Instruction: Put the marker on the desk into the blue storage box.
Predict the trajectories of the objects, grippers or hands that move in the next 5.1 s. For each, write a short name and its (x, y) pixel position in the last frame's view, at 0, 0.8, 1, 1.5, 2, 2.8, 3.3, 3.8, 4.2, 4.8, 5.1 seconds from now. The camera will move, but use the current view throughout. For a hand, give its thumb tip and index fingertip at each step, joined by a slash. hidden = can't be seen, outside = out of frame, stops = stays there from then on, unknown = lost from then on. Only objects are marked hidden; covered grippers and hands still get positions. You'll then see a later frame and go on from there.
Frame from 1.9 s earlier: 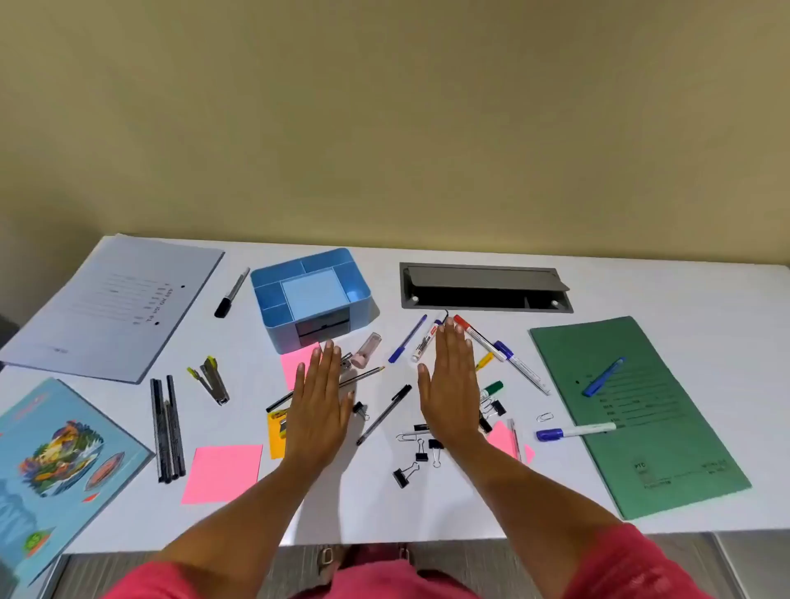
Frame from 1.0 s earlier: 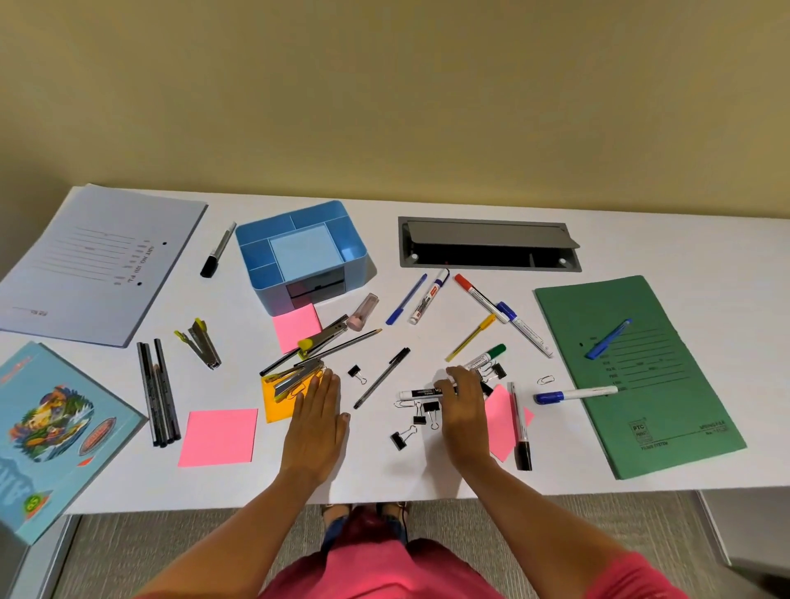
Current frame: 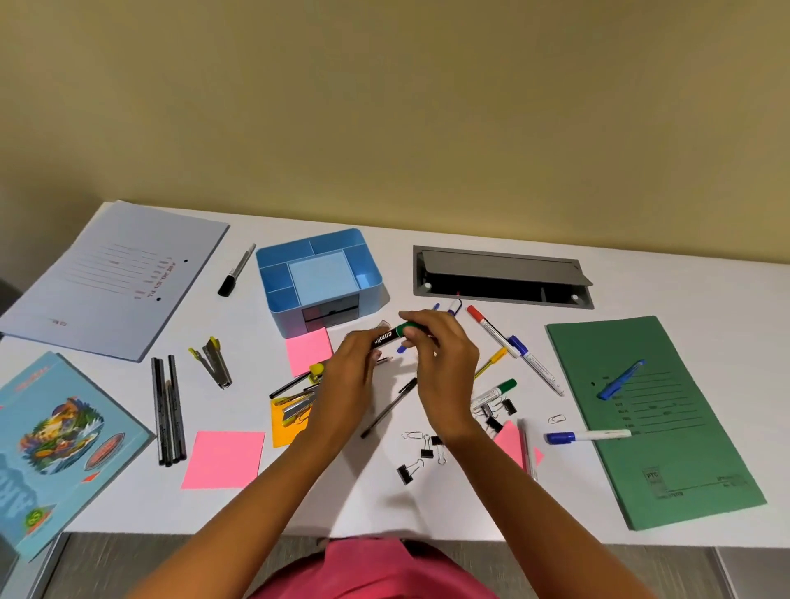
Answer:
dark marker with green cap: (397, 332) (377, 268) (373, 260) (373, 260) (373, 260) (365, 234) (364, 241) (362, 252) (363, 247) (365, 240) (366, 237)
white marker with blue band: (453, 308) (453, 308) (453, 308) (444, 323) (419, 248) (369, 259) (368, 263) (368, 260) (368, 239) (368, 246) (370, 259)
marker with red cap: (491, 331) (491, 331) (491, 331) (491, 331) (491, 331) (491, 331) (482, 314) (423, 233) (370, 244) (367, 266) (364, 261)
left hand: (375, 350)/(385, 328) (338, 320)/(330, 290) (338, 320)/(330, 291) (336, 330)/(330, 292) (341, 294)/(335, 274) (366, 264)/(360, 240) (350, 252)/(359, 242) (336, 253)/(359, 233) (349, 248)/(363, 229) (360, 245)/(362, 223) (364, 251)/(361, 233)
right hand: (414, 326)/(407, 313) (376, 274)/(379, 262) (388, 264)/(388, 257) (441, 312)/(466, 308) (415, 249)/(435, 235) (385, 256)/(391, 242) (474, 336)/(489, 312) (430, 237)/(430, 229) (372, 249)/(374, 245) (478, 306)/(482, 293) (517, 356)/(526, 347)

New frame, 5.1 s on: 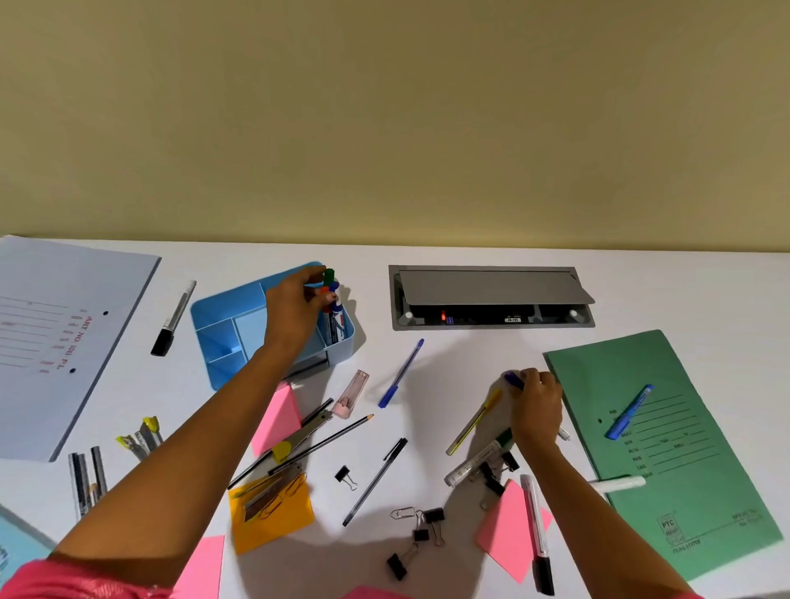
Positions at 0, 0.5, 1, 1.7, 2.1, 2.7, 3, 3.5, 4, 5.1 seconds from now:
dark marker with green cap: (328, 278) (335, 293) (332, 287) (329, 279) stops
white marker with blue band: (337, 303) hidden hidden (307, 279) stops
marker with blue cap: (531, 395) (484, 331) (355, 289) (327, 304) stops
white marker with blue cap: (616, 484) (616, 484) (616, 484) (616, 484) (616, 484) (604, 498) (594, 481) (414, 340) (323, 303) (336, 313)
left hand: (328, 294)/(322, 270) (341, 300)/(337, 290) (320, 283)/(325, 285) (291, 292)/(295, 259) (302, 320)/(317, 296) (356, 411)/(379, 396) (369, 420)/(393, 407) (303, 361)/(298, 325) (297, 307)/(287, 269) (312, 330)/(314, 283)
right hand: (516, 394)/(524, 383) (477, 341)/(487, 327) (365, 282)/(379, 267) (335, 304)/(336, 287) (435, 334)/(429, 330) (582, 500)/(582, 473) (588, 495)/(577, 469) (416, 331)/(436, 293) (330, 320)/(326, 280) (542, 374)/(539, 358)

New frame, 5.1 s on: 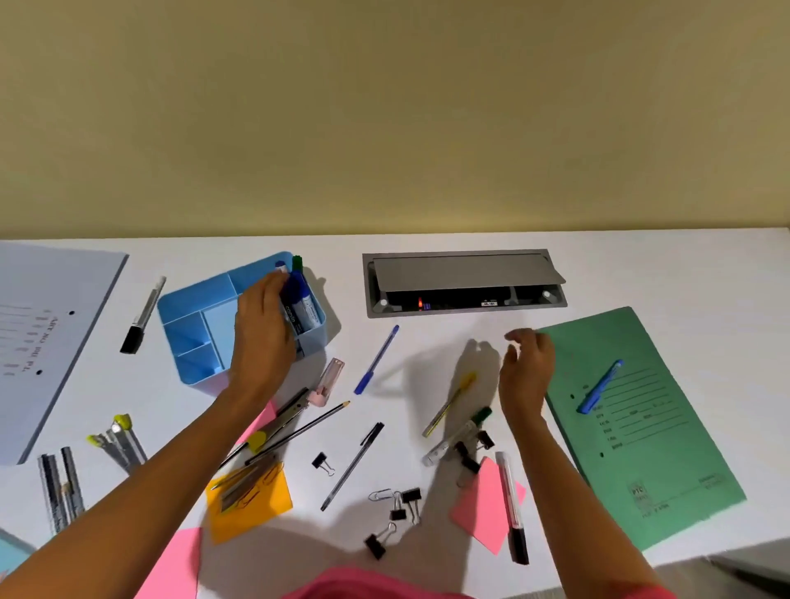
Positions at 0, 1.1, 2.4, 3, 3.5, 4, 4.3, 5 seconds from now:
white marker with green cap: (457, 436) (456, 443) (298, 296) (281, 313) stops
marker with black cap: (511, 508) (511, 508) (511, 508) (511, 508) (509, 513) (507, 509) (445, 510) (256, 333)
left hand: (280, 319)/(279, 271) (303, 451)/(321, 409) (266, 385)/(242, 347) (267, 404)/(244, 353) (279, 485)/(269, 435) (296, 537)/(296, 506) (261, 555)/(266, 532) (70, 539)/(69, 527)
right hand: (513, 352)/(509, 337) (478, 427)/(475, 417) (298, 300)/(303, 281) (388, 351)/(381, 340) (499, 517)/(518, 501) (518, 510)/(521, 502) (450, 465)/(459, 464) (286, 302)/(290, 269)

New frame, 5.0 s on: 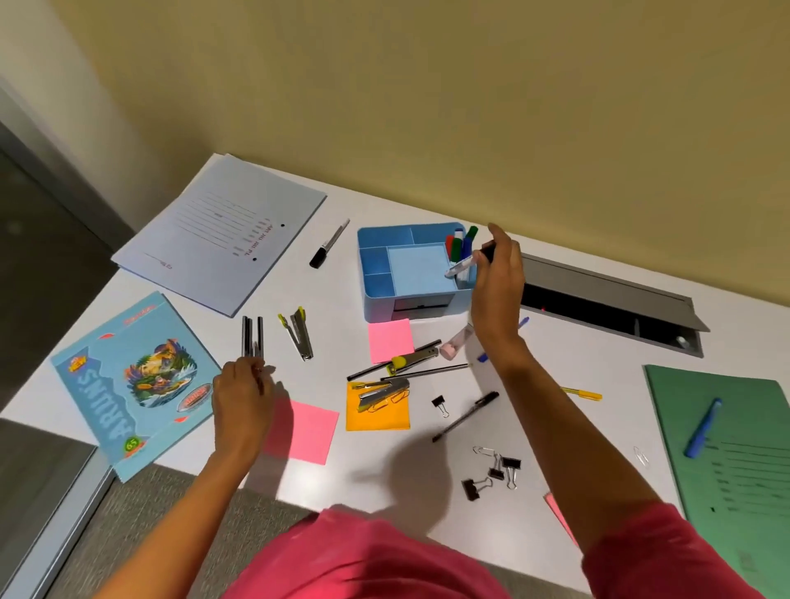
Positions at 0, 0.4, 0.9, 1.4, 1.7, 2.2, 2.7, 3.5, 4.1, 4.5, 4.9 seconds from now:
white marker with green cap: (456, 251) (456, 251) (456, 251) (456, 251) (456, 251) (456, 251) (475, 269) (476, 267) hidden hidden hidden
marker with black cap: (470, 261) (473, 253) (464, 253) (470, 262) (474, 268) (479, 277) stops
marker with black cap: (328, 245) (328, 245) (328, 245) (332, 241) (332, 243) (316, 200) (454, 235) (459, 246) hidden hidden hidden
left hand: (261, 377)/(260, 369) (251, 382)/(246, 368) (280, 323)/(285, 318) (321, 259)/(305, 251) (313, 260)/(299, 254) (299, 202)/(295, 199) (444, 210)/(451, 204) (461, 260)/(467, 232) (474, 250)/(471, 229) (440, 243)/(448, 236) (424, 248)/(440, 247)
right hand: (481, 251)/(492, 227) (491, 235)/(498, 207) (460, 257)/(481, 222) (460, 259)/(471, 239) (465, 256)/(467, 235) (504, 266)/(506, 252) (484, 274)/(493, 261) (457, 268)/(483, 249) (465, 262)/(472, 238) (455, 254)/(458, 242) (452, 255)/(465, 240)

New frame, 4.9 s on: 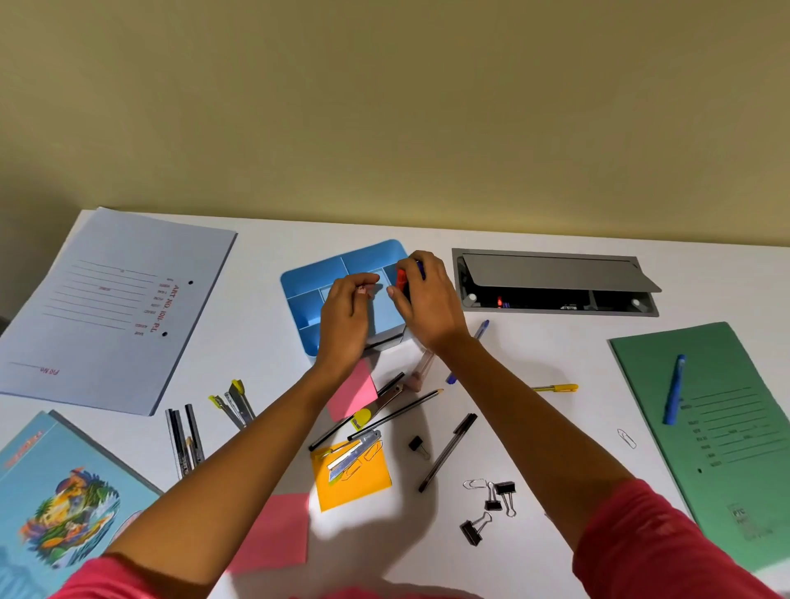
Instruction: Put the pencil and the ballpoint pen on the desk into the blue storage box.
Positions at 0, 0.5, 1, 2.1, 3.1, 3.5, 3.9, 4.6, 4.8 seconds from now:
marker with red cap: (401, 278) (395, 262) stops
small pink stapler: (418, 373) (418, 375) (411, 378) (311, 350) stops
black pencil: (195, 435) (195, 435) (195, 435) (195, 435) (195, 435) (186, 449) (200, 442) (275, 409) (317, 338)
black pencil: (181, 442) (181, 442) (181, 442) (181, 442) (181, 442) (173, 447) (196, 440) (248, 439) (231, 437)
short black pencil: hidden (197, 489) (197, 489) (197, 489) hidden hidden hidden (242, 462) (230, 451)
black pencil: (174, 445) (174, 445) (174, 445) (174, 445) (174, 445) (163, 452) (182, 446) (220, 455) (204, 451)
left hand: (358, 286)/(376, 279) (354, 371)/(368, 367) (341, 415)/(359, 410) (301, 362)/(296, 340) (208, 481)/(176, 490) (198, 471)/(180, 476) (215, 470)/(204, 474) (262, 435)/(280, 424) (248, 429)/(264, 417)
right hand: (392, 283)/(402, 262) (409, 379)/(419, 351) (418, 392)/(413, 375) (309, 343)/(322, 348) (326, 467)/(314, 456) (331, 466)/(314, 459) (314, 462)/(300, 460) (283, 383)/(287, 387) (328, 329)/(332, 327)

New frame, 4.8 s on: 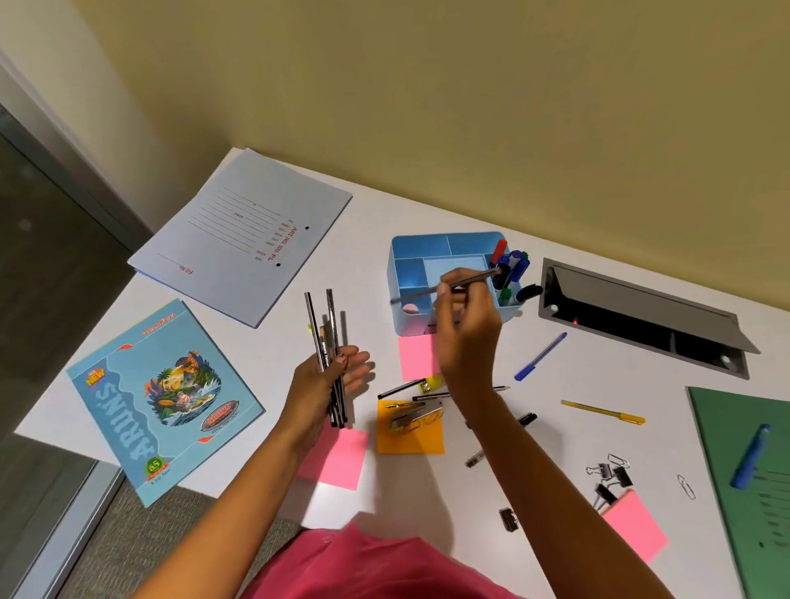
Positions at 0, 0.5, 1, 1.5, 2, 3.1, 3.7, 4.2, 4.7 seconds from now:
black pencil: (446, 287) (434, 282) (424, 271) stops
black pencil: (336, 357) (359, 352) (383, 350) (455, 278) (440, 277) (426, 275) stops
short black pencil: (332, 368) (351, 361) (371, 361) (368, 346) (366, 356) (395, 356) (437, 284) (422, 289) (422, 289)
black pencil: (321, 357) (345, 351) (364, 349) (367, 326) (365, 333) (390, 337) (354, 327) (365, 328) (415, 310)
left hand: (345, 356)/(358, 352) (363, 352)/(377, 347) (386, 358)/(399, 350) (374, 351)/(388, 342) (374, 358)/(389, 349) (393, 360)/(407, 357) (362, 342)/(373, 331) (370, 348)/(384, 340) (388, 353)/(381, 332)
right hand: (447, 285)/(448, 286) (438, 284)/(437, 283) (422, 306)/(426, 302) (476, 259)/(466, 268) (447, 259)/(445, 262) (400, 341)/(402, 343) (455, 266)/(454, 262) (441, 274)/(446, 268) (438, 283)/(432, 296)

